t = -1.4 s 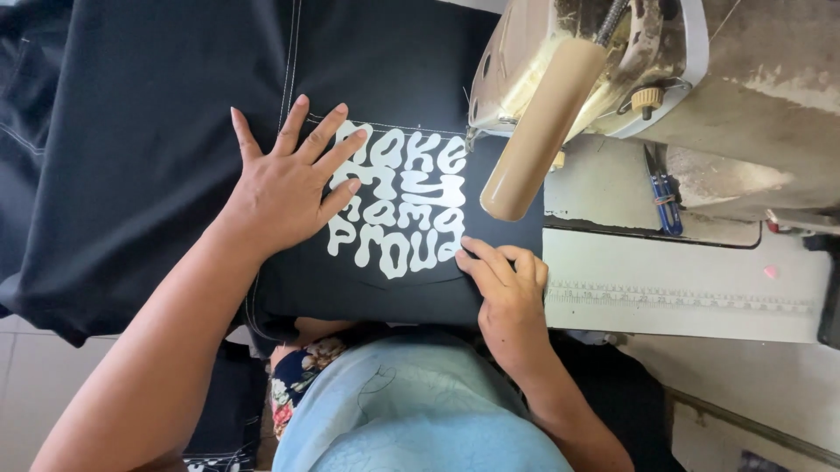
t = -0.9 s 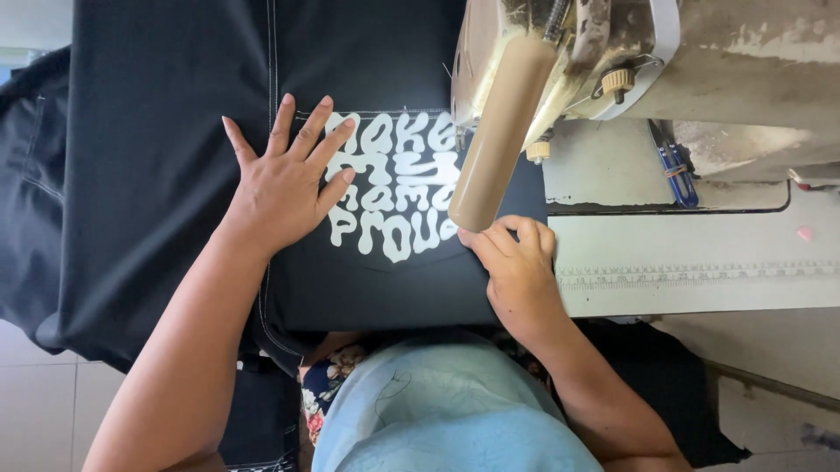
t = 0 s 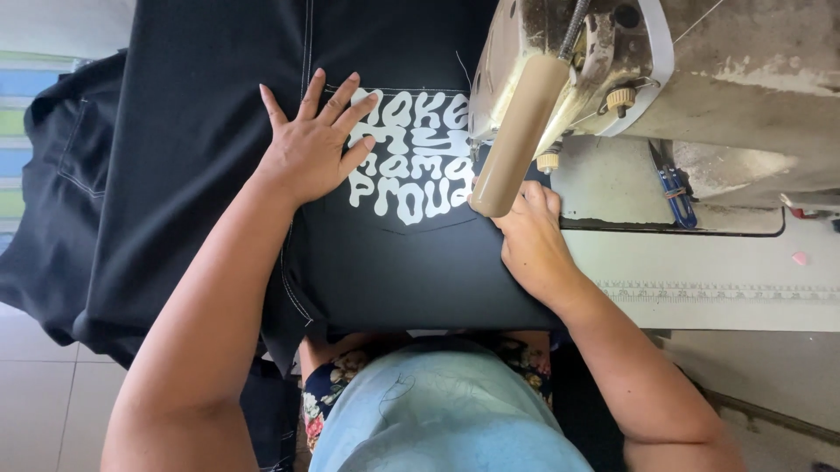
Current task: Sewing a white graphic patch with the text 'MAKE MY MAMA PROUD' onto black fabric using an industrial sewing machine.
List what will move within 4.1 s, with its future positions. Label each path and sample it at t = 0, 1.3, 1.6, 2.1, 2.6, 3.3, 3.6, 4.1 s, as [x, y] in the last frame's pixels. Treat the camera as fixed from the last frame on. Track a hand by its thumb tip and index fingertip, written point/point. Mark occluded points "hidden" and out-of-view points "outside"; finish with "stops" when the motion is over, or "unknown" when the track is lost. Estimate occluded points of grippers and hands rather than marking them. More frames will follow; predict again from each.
black fabric panel with white lettered patch: [328, 157] [326, 164] [329, 166] [342, 163] [334, 149] [340, 158] [325, 179] [319, 177]
left hand: [372, 139]/[375, 96] [408, 121]/[430, 80] [347, 110]/[345, 83] [346, 115]/[357, 88] [437, 200]/[449, 183] [448, 250]/[465, 216] [353, 214]/[364, 196] [447, 227]/[435, 204]
right hand: [526, 221]/[468, 198] [611, 194]/[590, 179] [517, 145]/[529, 146] [489, 126]/[503, 128] [501, 146]/[513, 158] [463, 186]/[464, 188] [463, 196]/[465, 193] [463, 213]/[460, 192]

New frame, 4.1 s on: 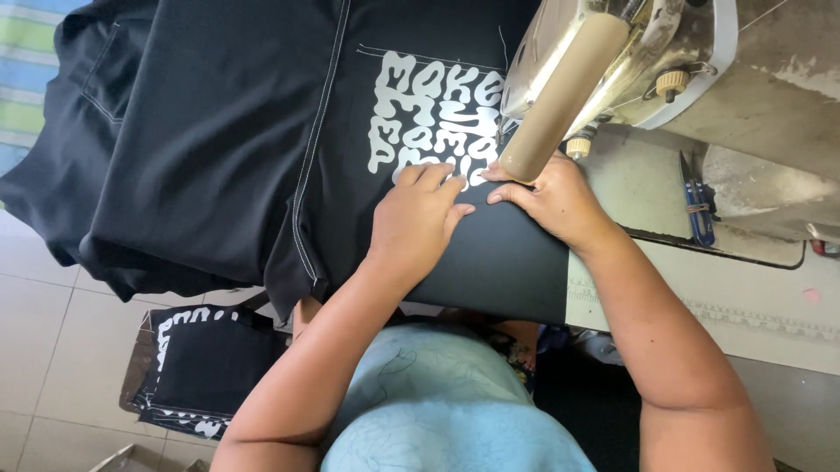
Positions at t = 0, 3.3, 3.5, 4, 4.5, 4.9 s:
black fabric panel with white lettered patch: [348, 138] [340, 128] [342, 129] [455, 161] [439, 205] [440, 195]
left hand: [467, 209]/[458, 184] [456, 159]/[482, 134] [459, 163]/[486, 134] [460, 186]/[483, 141] [444, 166]/[445, 129] [408, 105]/[426, 74]

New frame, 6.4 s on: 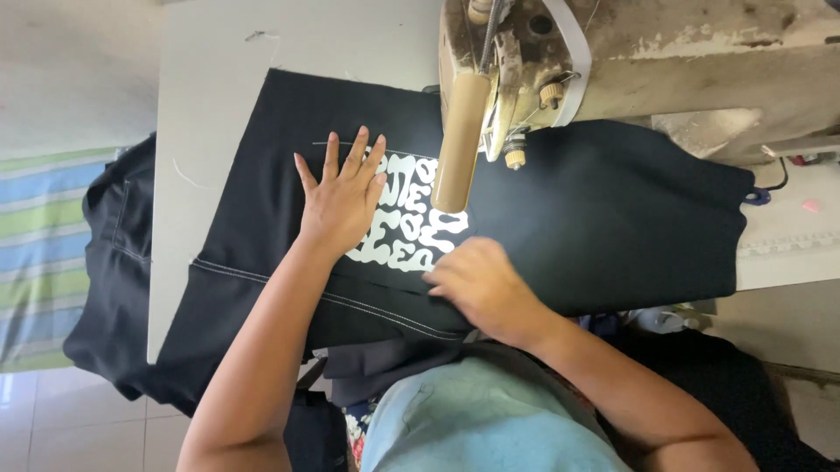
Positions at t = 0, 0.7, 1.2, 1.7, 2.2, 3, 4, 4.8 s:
black fabric panel with white lettered patch: [427, 223] [425, 226] [419, 224] [415, 222] [417, 224] [415, 219] [413, 218] [394, 222]
left hand: [382, 175]/[382, 141] [397, 179]/[408, 145] [431, 200]/[441, 166] [453, 253]/[476, 225] [359, 175]/[364, 141] [461, 254]/[445, 243] [444, 257]/[454, 232] [438, 256]/[455, 237]
right hand: [435, 279]/[432, 259] [513, 228]/[516, 197] [455, 210]/[472, 229] [474, 198]/[485, 206] [459, 227]/[459, 230] [466, 237]/[464, 229] [479, 261]/[464, 235] [614, 267]/[649, 249]

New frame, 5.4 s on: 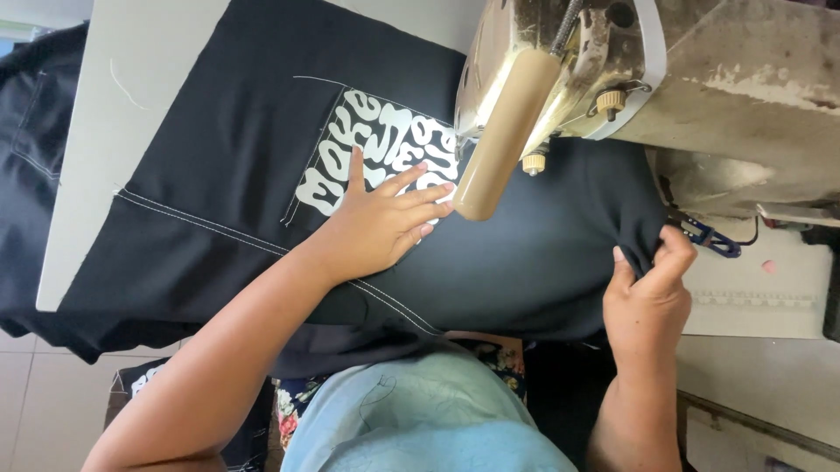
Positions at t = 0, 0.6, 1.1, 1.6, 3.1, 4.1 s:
black fabric panel with white lettered patch: [381, 184] [384, 171] [388, 168] [394, 165] [424, 210] [429, 208]
left hand: [428, 224]/[451, 207] [431, 185]/[454, 169] [432, 167]/[456, 156] [436, 166]/[457, 156] [381, 148]/[397, 114] [310, 108]/[315, 63]
right hand: [621, 256]/[662, 235] [654, 196]/[723, 180] unknown

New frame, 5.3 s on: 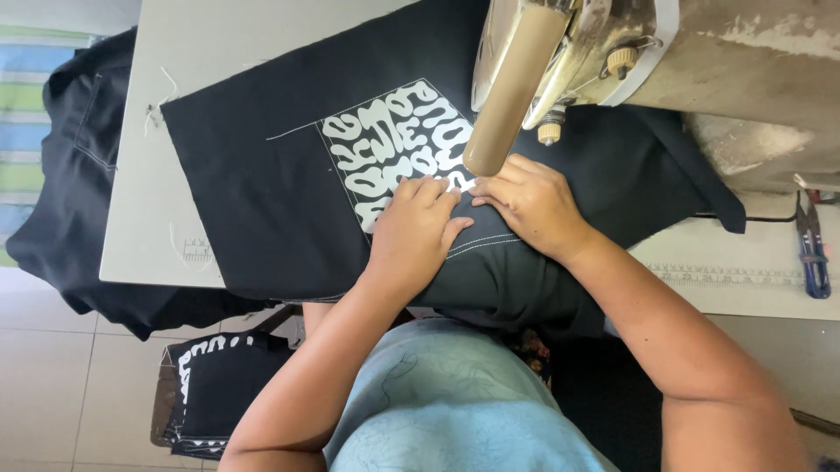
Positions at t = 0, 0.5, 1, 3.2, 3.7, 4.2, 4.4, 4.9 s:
black fabric panel with white lettered patch: [433, 177] [426, 168] [415, 173] [419, 151] [400, 155] [439, 175] [480, 180] [484, 176]
left hand: [466, 220]/[453, 196] [437, 208]/[461, 198] [434, 206]/[463, 199] [437, 137]/[465, 139] [420, 160]/[442, 143] [464, 197]/[467, 153] [456, 198]/[460, 153] [438, 161]/[451, 129]
right hand: [470, 194]/[478, 196] [513, 250]/[522, 220] [562, 296]/[598, 284] unknown

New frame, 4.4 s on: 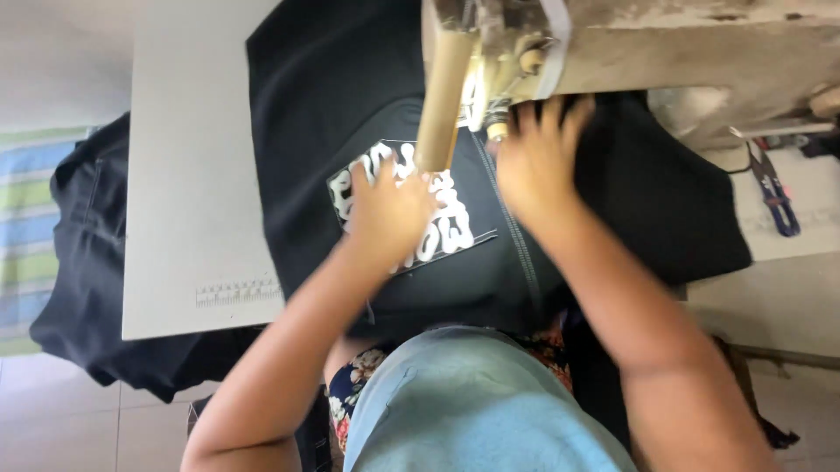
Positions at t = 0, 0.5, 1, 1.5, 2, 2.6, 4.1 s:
left hand: [434, 203]/[430, 163] [410, 173]/[417, 143] [436, 190]/[427, 170] [434, 221]/[457, 195] [437, 208]/[440, 182] [442, 223]/[457, 194] [368, 156]/[367, 127]
right hand: [497, 146]/[501, 125] [463, 230]/[481, 217] [450, 214]/[474, 236] [552, 200]/[570, 164] [455, 252]/[454, 244] [457, 244]/[448, 234] [447, 218]/[452, 188]

